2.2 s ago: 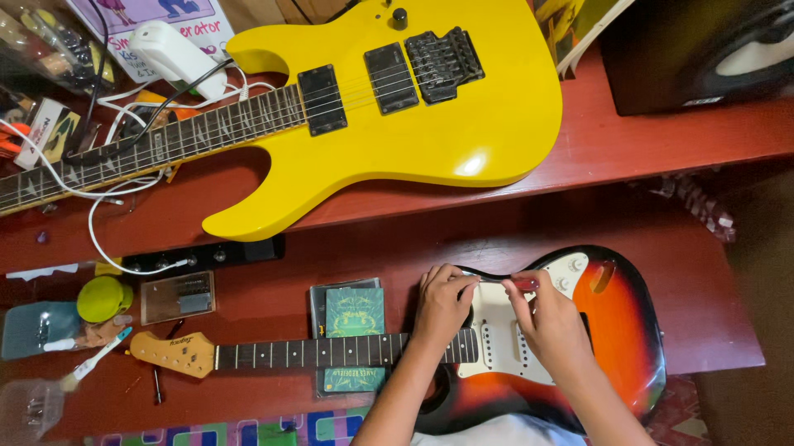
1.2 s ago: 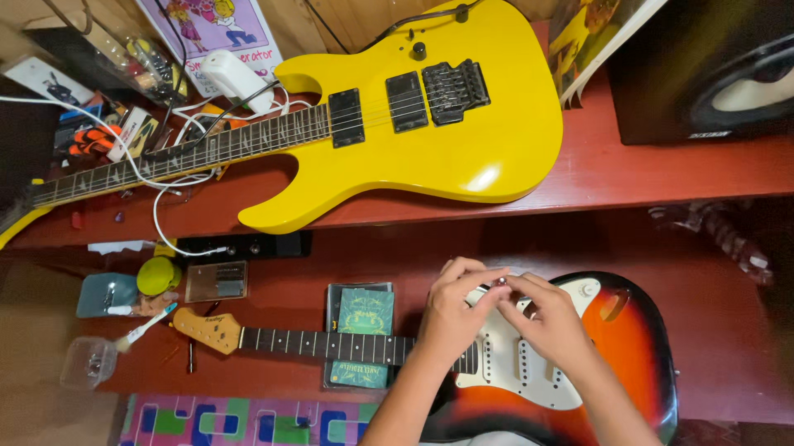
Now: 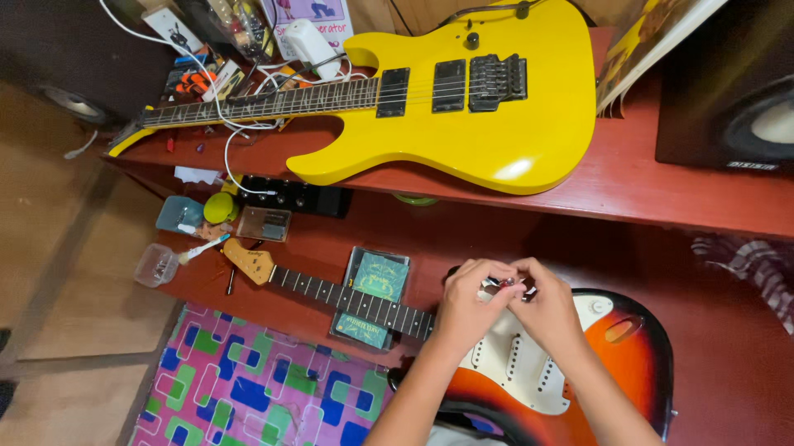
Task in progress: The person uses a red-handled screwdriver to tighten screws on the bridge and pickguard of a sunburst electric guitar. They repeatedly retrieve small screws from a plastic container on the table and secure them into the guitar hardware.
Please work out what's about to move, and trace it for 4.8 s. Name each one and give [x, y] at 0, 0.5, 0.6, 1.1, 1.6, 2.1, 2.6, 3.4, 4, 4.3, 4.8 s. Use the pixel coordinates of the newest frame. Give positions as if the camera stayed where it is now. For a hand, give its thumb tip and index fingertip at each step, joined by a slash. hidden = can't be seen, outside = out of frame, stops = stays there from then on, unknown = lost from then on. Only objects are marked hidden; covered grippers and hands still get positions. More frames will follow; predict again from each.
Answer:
red-handled screwdriver: [506, 282] [491, 280] [491, 277] [494, 283] [506, 283] [308, 318] [183, 336] [120, 282] [118, 262] stops
left hand: [520, 286]/[513, 278] [496, 282]/[498, 270] [491, 283]/[498, 267] [492, 289]/[499, 265] [504, 287]/[511, 274] [296, 314]/[315, 300] [181, 334]/[194, 325] [118, 283]/[126, 275] [114, 263]/[126, 260] stops
right hand: [511, 288]/[509, 273] [501, 288]/[496, 282] [503, 287]/[498, 281] [507, 290]/[511, 292] [510, 287]/[521, 295] [331, 345]/[333, 330] [199, 355]/[203, 357] [188, 269]/[188, 274] [193, 268]/[189, 269] stops

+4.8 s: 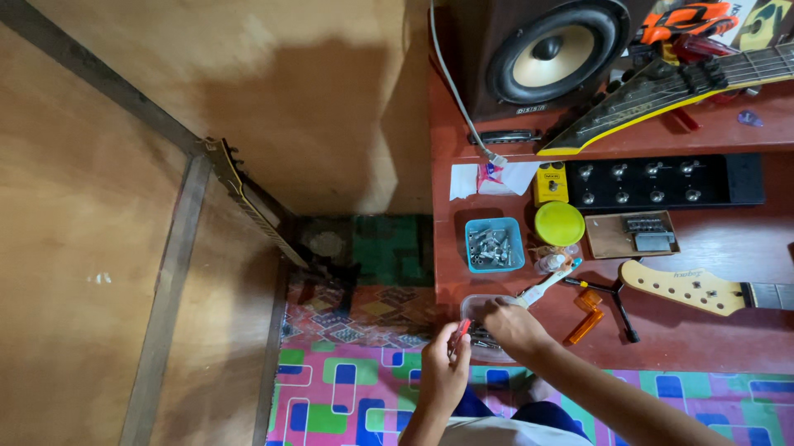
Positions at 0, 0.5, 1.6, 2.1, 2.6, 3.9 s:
red-handled screwdriver: [459, 333] [465, 334] outside outside outside outside
small silver screw: hidden [496, 324] hidden hidden outside outside
left hand: [465, 336]/[470, 331] [476, 335]/[477, 330] outside outside outside outside
right hand: [488, 320]/[476, 317] [496, 333]/[497, 320] outside outside outside outside

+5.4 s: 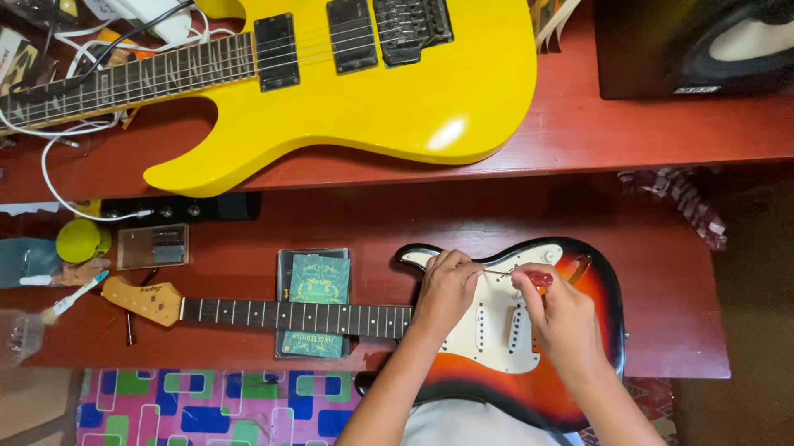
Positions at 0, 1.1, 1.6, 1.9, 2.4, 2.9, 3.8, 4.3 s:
red-handled screwdriver: [524, 278] [508, 261] [523, 256] [518, 251] [519, 255] [515, 252] [317, 374] [170, 418]
left hand: [478, 274]/[483, 270] [519, 270]/[528, 245] [526, 262]/[533, 250] [524, 264]/[530, 238] [523, 268]/[530, 246] [524, 267]/[522, 245] [320, 377]/[338, 363] [180, 414]/[176, 423]
right hand: [519, 282]/[522, 276] [512, 269]/[507, 266] [522, 262]/[527, 262] [518, 269]/[511, 264] [520, 271]/[519, 271] [517, 262]/[515, 261] [368, 391]/[372, 380] [217, 422]/[220, 408]

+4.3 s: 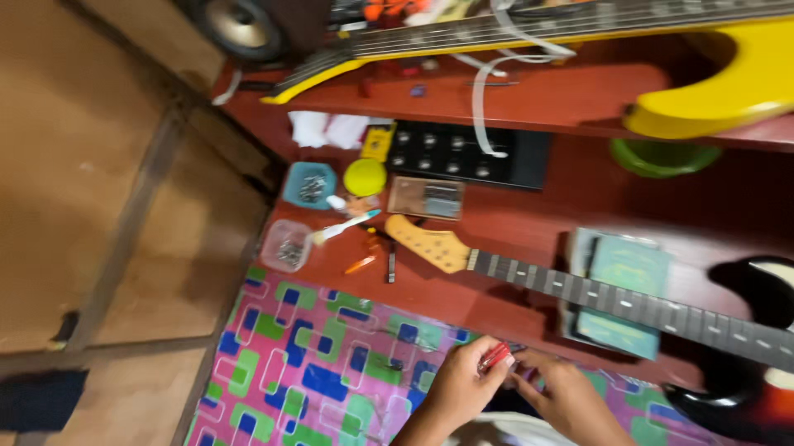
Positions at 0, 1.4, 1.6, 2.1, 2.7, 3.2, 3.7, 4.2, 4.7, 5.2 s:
red-handled screwdriver: [494, 358] [259, 273] [266, 273] [257, 269] [266, 269] [263, 267] [262, 265] [257, 262] [241, 257] [327, 309]
left hand: [508, 358]/[500, 366] [262, 273]/[263, 264] [269, 274]/[271, 263] [261, 271]/[263, 263] [268, 274]/[270, 262] [264, 271]/[266, 262] [263, 268]/[265, 263] [260, 263]/[261, 265] [247, 255]/[250, 248] [347, 319]/[352, 321]
right hand: [510, 380]/[506, 367] [321, 250]/[324, 256] [315, 244]/[320, 247] [305, 243]/[312, 248] [295, 239]/[302, 239] [305, 242]/[304, 239] [292, 247]/[301, 241] [305, 247]/[309, 251] [279, 240]/[282, 239] [384, 340]/[379, 341]

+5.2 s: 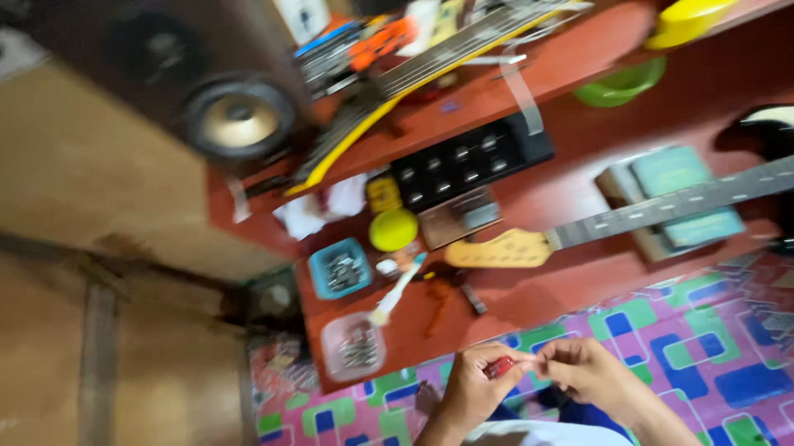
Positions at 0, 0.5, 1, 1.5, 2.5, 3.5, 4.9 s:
red-handled screwdriver: [498, 368] [754, 221] [670, 175] [675, 182] [729, 154] outside outside
small silver screw: [537, 362] [789, 273] outside outside outside outside outside
left hand: [531, 362]/[535, 361] [782, 223]/[783, 228] [679, 172]/[672, 176] [681, 177]/[678, 174] [733, 145]/[728, 144] outside outside
right hand: [542, 370]/[538, 375] outside/[786, 281] outside outside outside outside outside

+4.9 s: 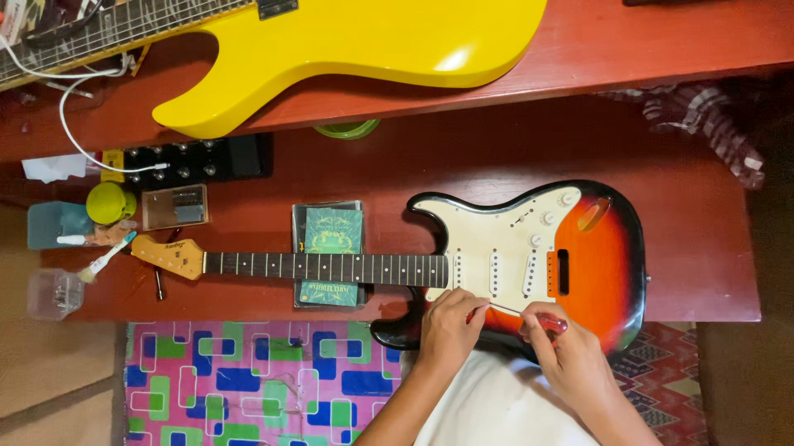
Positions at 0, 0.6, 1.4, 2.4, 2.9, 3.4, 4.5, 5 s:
red-handled screwdriver: [536, 318] [514, 321] [512, 308] [510, 289] [456, 306] [251, 247] [477, 226] [473, 235]
small silver screw: hidden hidden hidden hidden hidden [340, 230] [535, 200] [531, 204]
left hand: [482, 304]/[486, 303] [529, 326]/[520, 309] [532, 316]/[529, 304] [529, 298]/[527, 281] [469, 300]/[478, 288] [243, 251]/[256, 234] [469, 222]/[489, 217] [466, 234]/[481, 223]
right hand: [532, 322]/[528, 324] [509, 319]/[532, 332] [506, 313]/[525, 314] [507, 293]/[515, 291] [471, 305]/[487, 312] [341, 236]/[343, 234] [540, 203]/[541, 198] [534, 204]/[532, 206]

